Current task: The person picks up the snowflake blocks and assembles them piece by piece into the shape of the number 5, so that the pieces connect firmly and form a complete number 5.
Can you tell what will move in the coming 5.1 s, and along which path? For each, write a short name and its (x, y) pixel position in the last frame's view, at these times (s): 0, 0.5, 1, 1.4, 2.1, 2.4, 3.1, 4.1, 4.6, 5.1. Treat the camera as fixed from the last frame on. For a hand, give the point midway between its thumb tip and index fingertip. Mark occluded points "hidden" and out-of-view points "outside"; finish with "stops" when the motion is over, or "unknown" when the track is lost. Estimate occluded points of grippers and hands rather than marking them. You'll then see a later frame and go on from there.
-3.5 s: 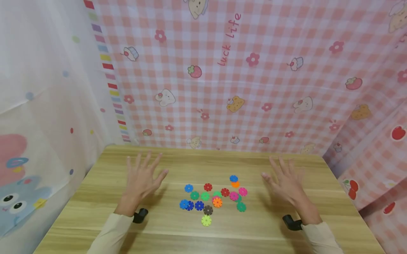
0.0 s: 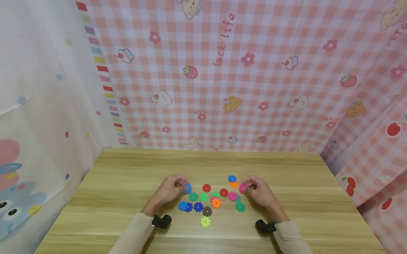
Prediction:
light blue snowflake block: (188, 188) (192, 182) (201, 182) (207, 181) (209, 182) (209, 182) (210, 182) (210, 183) (208, 184) (205, 187)
pink snowflake block: (243, 188) (237, 183) (226, 181) (218, 184) (217, 184) (217, 184) (217, 184) (216, 185) (215, 184) hidden
left hand: (188, 183) (192, 177) (201, 176) (205, 176) (208, 176) (208, 177) (208, 176) (208, 178) (207, 177) (204, 181)
right hand: (241, 185) (235, 179) (225, 177) (218, 182) (216, 183) (216, 183) (216, 182) (215, 184) (214, 183) (231, 175)

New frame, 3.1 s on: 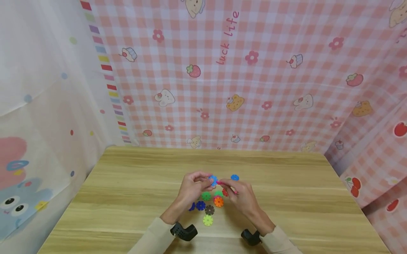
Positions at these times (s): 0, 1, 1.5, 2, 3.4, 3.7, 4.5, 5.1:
light blue snowflake block: (213, 181) (213, 182) (211, 183) (208, 186) (202, 195) (201, 189) (205, 188) (206, 189)
pink snowflake block: (219, 183) (219, 184) (217, 183) hidden (210, 189) (209, 188) (213, 186) (215, 188)
light blue snowflake block: (235, 178) (235, 178) (235, 178) (235, 178) (235, 178) (235, 179) (230, 178) (222, 183)
left hand: (211, 175) (211, 177) (210, 176) (207, 180) (210, 184) (211, 184) (214, 183) (215, 183)
right hand: (219, 182) (218, 183) (217, 182) (234, 175) (232, 175) (233, 175) (229, 174) (223, 179)

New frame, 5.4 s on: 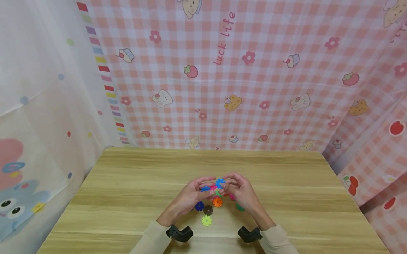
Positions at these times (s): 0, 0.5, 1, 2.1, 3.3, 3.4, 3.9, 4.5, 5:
light blue snowflake block: (205, 188) (205, 189) (205, 188) (204, 189) (201, 193) (201, 192) (200, 193) stops
pink snowflake block: (213, 188) (213, 189) (212, 188) (212, 187) hidden hidden hidden (203, 190) (203, 190)
light blue snowflake block: (220, 183) (219, 184) (219, 184) (217, 184) (210, 181) (210, 181) (208, 181) stops
left hand: (213, 182) (213, 178) (214, 179) (216, 180) (208, 178) (208, 177) (208, 177) stops
right hand: (220, 180) (219, 180) (219, 182) (218, 181) (234, 184) (234, 186) (230, 190) (230, 192) (234, 189)

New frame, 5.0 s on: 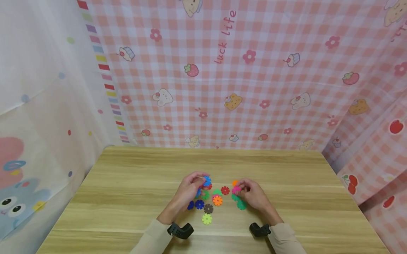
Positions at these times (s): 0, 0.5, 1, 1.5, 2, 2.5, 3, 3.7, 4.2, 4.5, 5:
light blue snowflake block: (198, 193) (202, 198) (205, 199) (206, 201) (206, 202) hidden hidden hidden hidden hidden hidden
pink snowflake block: (203, 188) (205, 192) (209, 193) (211, 195) (211, 196) hidden hidden hidden hidden hidden hidden
light blue snowflake block: (207, 181) (209, 185) (213, 187) (216, 190) (217, 191) (216, 190) stops
pink snowflake block: (237, 190) (235, 187) (226, 187) (224, 184) (224, 186) (223, 187) (223, 184) (223, 183) (222, 184) (221, 184) (219, 183)
left hand: (205, 175) (208, 178) (212, 180) (214, 184) (216, 186) (216, 184) (217, 181) stops
right hand: (234, 188) (233, 184) (226, 182) (223, 179) (223, 182) (221, 182) (220, 178) stops

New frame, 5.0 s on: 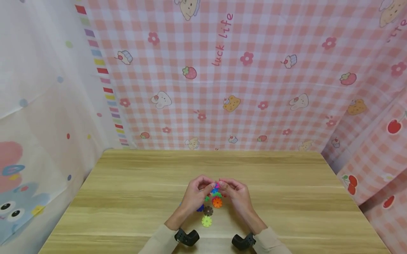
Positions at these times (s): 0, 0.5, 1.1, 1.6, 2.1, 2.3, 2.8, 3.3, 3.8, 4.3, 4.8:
light blue snowflake block: (215, 190) (207, 186) (200, 182) (197, 183) (199, 184) (200, 184) (202, 185) (203, 186) stops
pink snowflake block: (218, 185) (211, 180) (204, 176) (199, 175) (203, 179) (203, 179) (206, 180) (210, 181) stops
orange snowflake block: hidden (236, 185) (236, 185) (236, 185) (238, 185) (239, 185) (238, 185) (231, 175) (223, 173) (219, 175) (218, 176)
left hand: (214, 181) (205, 178) (199, 174) (198, 172) (201, 173) (202, 173) (203, 174) (207, 176) (213, 178) stops
right hand: (219, 178) (233, 173) (235, 178) (232, 182) (235, 184) (237, 183) (237, 180) (229, 170) (223, 169) (219, 172) (218, 173)

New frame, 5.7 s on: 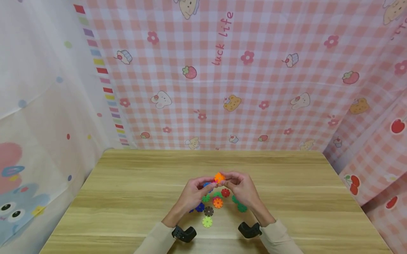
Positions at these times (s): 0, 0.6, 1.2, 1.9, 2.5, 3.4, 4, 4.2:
light blue snowflake block: hidden hidden hidden (188, 198) (172, 196) (167, 196) (171, 195) (171, 196)
light blue snowflake block: (207, 185) (207, 186) (206, 188) (195, 187) (180, 185) (176, 184) (179, 184) (179, 185)
pink snowflake block: (214, 182) (214, 183) (211, 182) (199, 179) hidden hidden hidden hidden
orange snowflake block: (219, 178) (219, 179) (217, 180) (204, 176) (187, 172) (182, 171) (186, 170) (186, 170)
left hand: (215, 180) (215, 181) (213, 182) (200, 177) (184, 173) (180, 172) (184, 172) (183, 172)
right hand: (219, 176) (219, 178) (217, 178) (213, 182) (191, 195) (183, 202) (186, 199) (186, 198)

